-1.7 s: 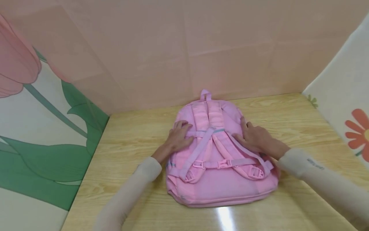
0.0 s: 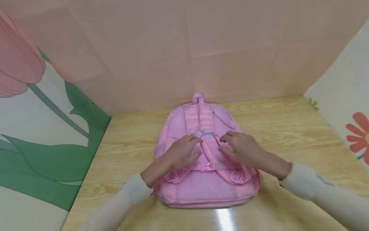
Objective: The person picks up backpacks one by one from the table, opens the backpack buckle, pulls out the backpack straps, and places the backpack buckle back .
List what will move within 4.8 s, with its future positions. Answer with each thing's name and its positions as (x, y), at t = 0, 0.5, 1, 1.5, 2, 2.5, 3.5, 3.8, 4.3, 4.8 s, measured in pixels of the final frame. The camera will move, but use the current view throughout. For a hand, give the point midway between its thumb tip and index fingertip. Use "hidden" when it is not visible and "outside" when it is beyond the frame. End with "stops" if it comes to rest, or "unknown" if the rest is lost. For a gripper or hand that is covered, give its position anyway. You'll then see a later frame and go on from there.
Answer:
left hand: (208, 146) (215, 169) (211, 168) (211, 165) stops
right hand: (227, 145) (223, 169) (219, 169) (219, 167) (220, 164) (220, 163) (219, 165) (219, 164) (220, 164) (222, 164)

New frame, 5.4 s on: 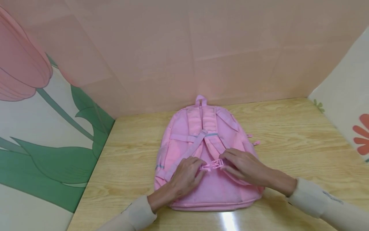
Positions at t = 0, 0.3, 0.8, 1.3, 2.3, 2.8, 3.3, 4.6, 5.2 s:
left hand: (214, 168) (216, 170) (218, 174) (216, 168) (220, 159) (221, 159) (222, 161) stops

